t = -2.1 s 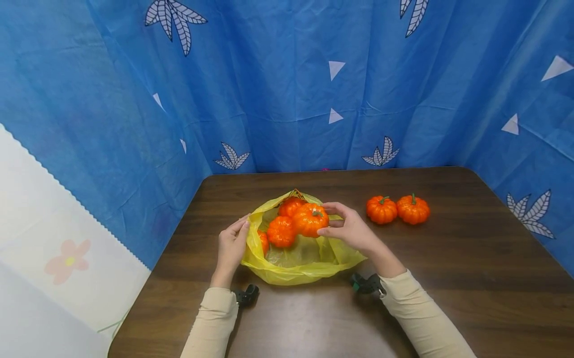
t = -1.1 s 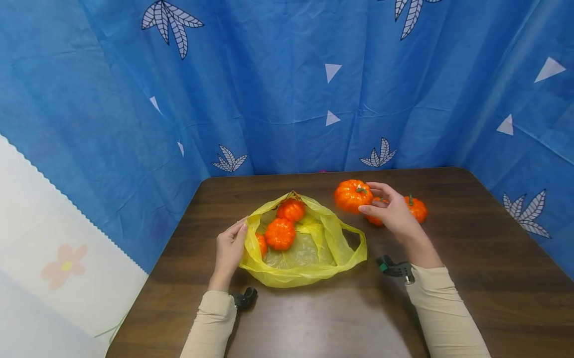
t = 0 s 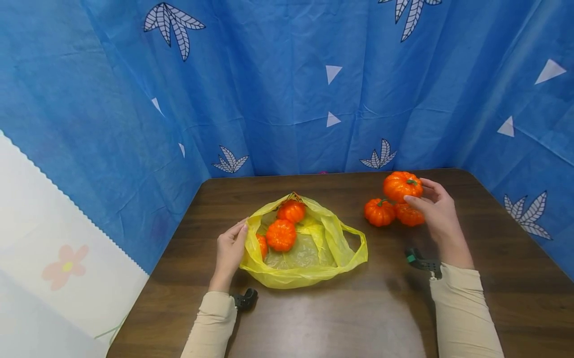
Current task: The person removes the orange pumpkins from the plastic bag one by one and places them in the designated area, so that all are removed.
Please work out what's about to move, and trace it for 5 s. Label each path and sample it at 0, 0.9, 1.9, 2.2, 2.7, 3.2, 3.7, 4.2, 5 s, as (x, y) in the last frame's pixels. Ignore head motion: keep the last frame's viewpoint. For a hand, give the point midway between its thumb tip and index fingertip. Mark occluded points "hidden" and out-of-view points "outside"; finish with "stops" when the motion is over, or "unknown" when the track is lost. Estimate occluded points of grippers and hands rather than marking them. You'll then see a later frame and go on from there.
small orange pumpkin: (403, 188) (432, 193) (444, 205) (445, 207) (447, 210) stops
right hand: (414, 185) (445, 192) (457, 207) (458, 209) (461, 211) (459, 214) (459, 215) (461, 205) (397, 182)

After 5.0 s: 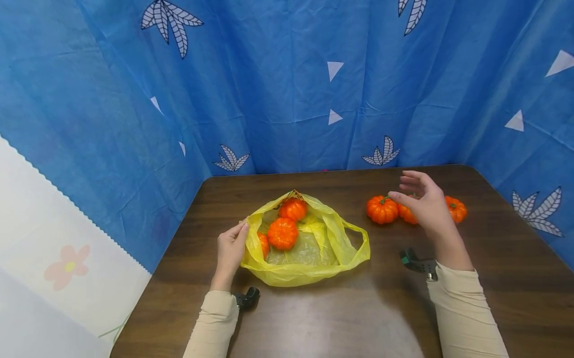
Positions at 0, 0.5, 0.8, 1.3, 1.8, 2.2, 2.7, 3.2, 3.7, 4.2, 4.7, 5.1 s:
small orange pumpkin: (283, 234) (283, 234) (283, 234) (283, 234) (283, 234) (283, 234) (283, 236) (282, 237) (283, 237) (285, 234) (290, 224) (296, 218)
right hand: (400, 180) (345, 203) (318, 214) (295, 223) (288, 229) (287, 231) (288, 232) (288, 234) (288, 235) (290, 231) (297, 223) (304, 219)

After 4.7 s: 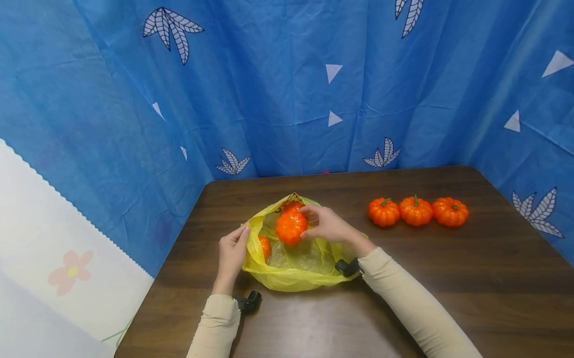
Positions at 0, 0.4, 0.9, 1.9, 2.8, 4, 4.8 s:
small orange pumpkin: (291, 227) (297, 221) (309, 223) (332, 216) (352, 213) (373, 217) (382, 222)
right hand: (299, 225) (305, 221) (316, 220) (339, 211) (361, 207) (375, 208) (382, 215)

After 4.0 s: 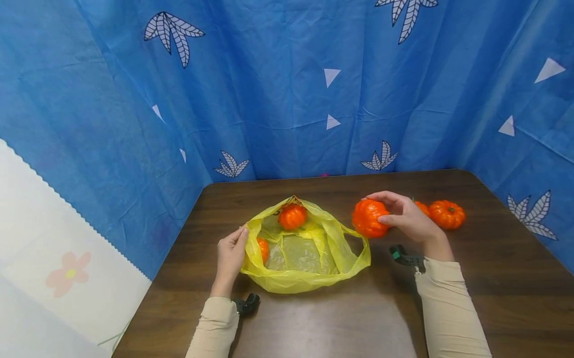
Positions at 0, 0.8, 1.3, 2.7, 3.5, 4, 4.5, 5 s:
small orange pumpkin: (370, 218) (379, 223) (381, 223) (389, 229) (390, 232) (391, 234) (391, 237) (390, 240)
right hand: (373, 210) (379, 217) (380, 216) (387, 228) (388, 232) (391, 233) (392, 237) (393, 239)

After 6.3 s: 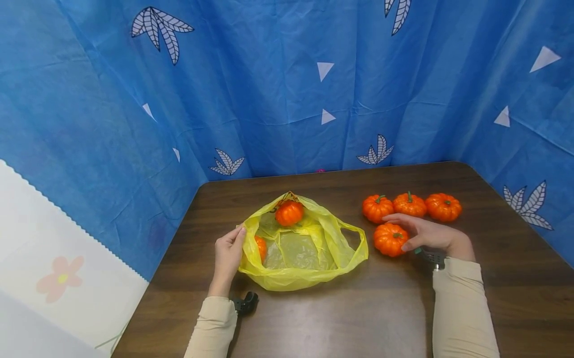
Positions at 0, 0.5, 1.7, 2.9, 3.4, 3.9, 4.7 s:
right hand: (393, 234) (396, 215) (299, 213) (286, 213) (286, 214) (286, 216) (285, 221)

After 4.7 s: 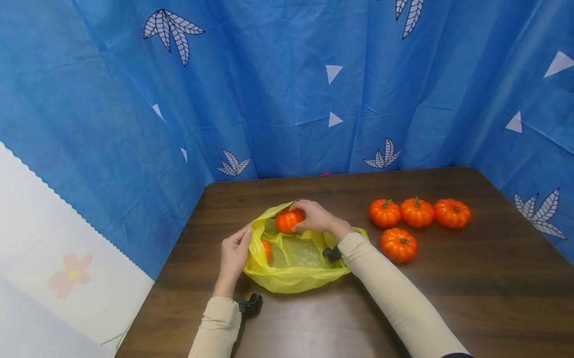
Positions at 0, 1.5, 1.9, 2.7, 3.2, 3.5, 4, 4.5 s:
small orange pumpkin: (290, 221) (293, 223) (297, 223) (302, 225) (305, 227) (306, 228) (314, 231) (325, 231)
right hand: (290, 223) (296, 220) (300, 219) (307, 219) (310, 222) (313, 222) (321, 222) (332, 221)

